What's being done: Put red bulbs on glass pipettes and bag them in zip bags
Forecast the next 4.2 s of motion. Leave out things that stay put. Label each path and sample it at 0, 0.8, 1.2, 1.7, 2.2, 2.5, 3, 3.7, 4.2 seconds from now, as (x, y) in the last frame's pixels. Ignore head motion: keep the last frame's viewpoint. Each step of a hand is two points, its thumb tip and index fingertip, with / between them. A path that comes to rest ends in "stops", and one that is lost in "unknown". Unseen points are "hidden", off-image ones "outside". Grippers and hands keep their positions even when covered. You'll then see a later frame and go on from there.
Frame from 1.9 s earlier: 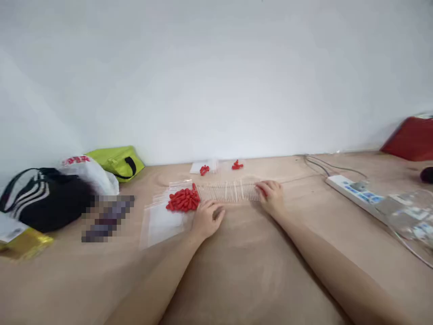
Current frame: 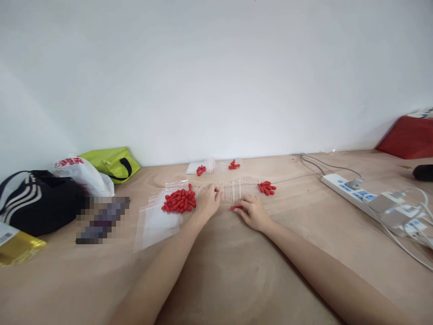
red rubber bulb: (236, 208) (235, 210) (236, 215) (236, 217) (236, 216) (236, 217) (235, 215) (237, 216) (237, 212)
glass pipette: (219, 192) (224, 212) (226, 214) (226, 216) (226, 216) (226, 217) (226, 216) stops
left hand: (219, 192)/(218, 192) (221, 215)/(224, 215) (223, 214)/(227, 215) (224, 217)/(227, 217) (225, 217)/(228, 218) (226, 217)/(229, 219) (226, 216)/(229, 216) (222, 216)/(223, 219) (222, 215)/(224, 216)
right hand: (235, 209)/(234, 209) (236, 212)/(232, 213) (234, 215)/(229, 215) (233, 220)/(231, 219) (232, 219)/(230, 218) (231, 220)/(230, 220) (232, 217)/(230, 217) (233, 220)/(233, 220) (233, 214)/(231, 213)

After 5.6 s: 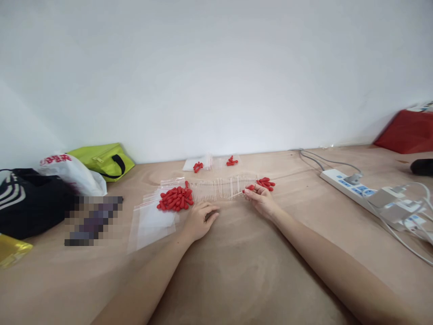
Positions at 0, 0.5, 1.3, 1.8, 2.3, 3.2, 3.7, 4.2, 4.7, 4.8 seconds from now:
red rubber bulb: (250, 188) (284, 167) (271, 184) hidden hidden (272, 184) stops
glass pipette: (239, 194) (282, 179) (279, 188) hidden hidden (280, 189) stops
red rubber bulb: hidden hidden hidden (262, 183) (261, 186) (236, 204) (235, 204) (236, 201) (232, 204) (231, 205)
glass pipette: hidden hidden hidden hidden hidden hidden (230, 185) (221, 200) (219, 206) (219, 206)
left hand: (217, 213)/(220, 211) (217, 213)/(220, 211) (217, 214)/(221, 211) (217, 214)/(221, 212) (217, 214)/(221, 211) (214, 194)/(214, 195) (231, 185)/(227, 188) (212, 204)/(214, 204) (211, 207)/(214, 208) (211, 208)/(215, 208)
right hand: (246, 191)/(248, 190) (283, 167)/(279, 168) (277, 182)/(274, 178) (263, 185)/(264, 187) (264, 182)/(265, 185) (236, 204)/(233, 204) (236, 204)/(234, 205) (238, 202)/(234, 202) (232, 206)/(227, 204) (231, 207)/(226, 206)

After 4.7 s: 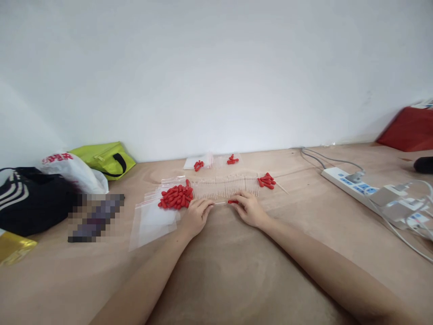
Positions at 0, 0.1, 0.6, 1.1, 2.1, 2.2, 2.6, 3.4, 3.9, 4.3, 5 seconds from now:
red rubber bulb: (233, 202) (232, 203) (232, 203) (234, 205) (234, 211) (233, 211) (233, 213) (234, 189) (275, 168) (278, 178) (278, 177)
glass pipette: (220, 204) (220, 204) (222, 203) (224, 206) (224, 212) (224, 212) (224, 214) (226, 202) (283, 178) (282, 186) (282, 187)
left hand: (212, 206)/(214, 206) (212, 206)/(215, 206) (215, 208)/(220, 204) (215, 210)/(223, 206) (217, 214)/(225, 212) (217, 214)/(225, 212) (219, 215)/(226, 214) (224, 214)/(226, 211) (222, 214)/(224, 213) (222, 214)/(224, 213) (217, 210)/(220, 210)
right hand: (233, 204)/(228, 202) (232, 205)/(227, 204) (230, 206)/(227, 205) (232, 207)/(228, 207) (230, 215)/(228, 214) (230, 215)/(228, 215) (229, 216)/(228, 218) (225, 204)/(228, 205) (280, 179)/(280, 180) (279, 185)/(280, 189) (259, 182)/(262, 186)

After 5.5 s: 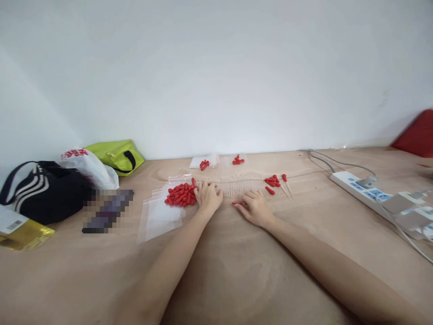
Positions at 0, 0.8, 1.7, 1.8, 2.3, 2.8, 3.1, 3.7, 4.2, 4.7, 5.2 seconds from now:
red rubber bulb: (235, 204) (234, 207) (236, 201) (235, 202) (238, 204) (237, 209) (238, 209) (237, 210) (267, 181) (309, 167) (283, 172)
glass pipette: hidden (223, 182) (225, 201) (225, 203) (228, 204) (228, 209) (229, 209) (229, 211) (257, 175) (295, 173) (287, 183)
left hand: (221, 190)/(218, 189) (220, 186)/(216, 185) (219, 204)/(224, 204) (220, 205)/(224, 204) (222, 207)/(228, 206) (222, 209)/(229, 209) (224, 211)/(229, 210) (226, 212)/(232, 211) (217, 204)/(214, 190) (217, 206)/(218, 201) (217, 207)/(218, 204)
right hand: (237, 204)/(241, 207) (235, 207)/(239, 207) (238, 204)/(231, 202) (237, 204)/(230, 202) (237, 206)/(230, 205) (235, 212)/(232, 211) (235, 213)/(233, 212) (233, 214)/(231, 213) (265, 185)/(262, 182) (300, 167)/(305, 165) (279, 176)/(283, 174)

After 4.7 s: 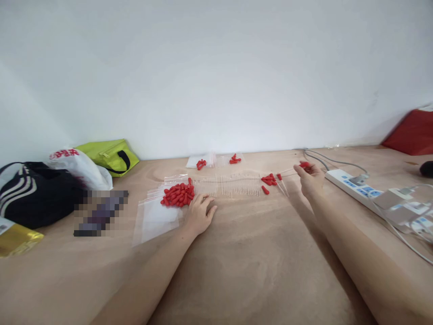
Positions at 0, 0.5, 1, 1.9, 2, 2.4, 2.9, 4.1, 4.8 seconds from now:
red rubber bulb: (304, 165) (279, 171) (279, 172) stops
glass pipette: (291, 172) (283, 181) (284, 183) (286, 186) stops
red rubber bulb: (265, 190) (265, 190) (266, 190) (234, 203) (233, 203) (236, 199) (235, 203) (235, 210) (237, 203)
glass pipette: hidden hidden hidden (223, 184) (223, 184) (223, 195) (225, 204) (226, 210) (227, 207)
left hand: (214, 206)/(215, 201) (214, 206)/(215, 203) (214, 206)/(216, 203) (222, 182)/(217, 182) (222, 182)/(217, 182) (219, 198)/(219, 200) (219, 205)/(220, 208) (221, 211)/(225, 214) (224, 207)/(227, 208)
right hand: (296, 165)/(301, 164) (276, 175)/(279, 173) (265, 183)/(271, 187) (232, 206)/(237, 206) (233, 206)/(237, 206) (236, 202)/(232, 200) (234, 206)/(230, 204) (233, 214)/(231, 213) (232, 206)/(229, 203)

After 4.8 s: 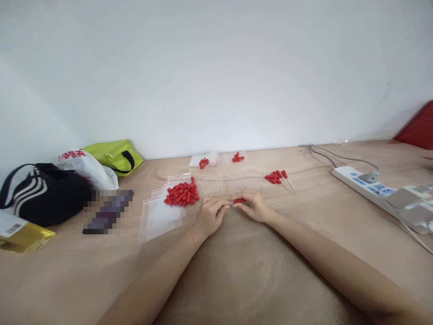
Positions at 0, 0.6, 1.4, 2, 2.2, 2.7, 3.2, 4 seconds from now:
red rubber bulb: (239, 201) (264, 167) (275, 170) (284, 173) stops
glass pipette: (229, 206) (272, 179) (283, 182) (291, 184) stops
red rubber bulb: hidden hidden (269, 178) (251, 184) (238, 200) (238, 200) (237, 203) (238, 204)
glass pipette: hidden hidden hidden (229, 182) (229, 182) (225, 197) (226, 202) (228, 204)
left hand: (226, 206)/(230, 207) (223, 204)/(223, 201) (222, 203)/(221, 201) (229, 179)/(223, 181) (228, 180)/(222, 179) (222, 199)/(223, 201) (221, 204)/(223, 206) (220, 206)/(226, 207)
right hand: (234, 205)/(231, 202) (261, 171)/(259, 171) (272, 176)/(272, 175) (255, 185)/(254, 185) (240, 202)/(235, 199) (237, 202)/(236, 202) (237, 206)/(231, 204) (236, 206)/(233, 206)

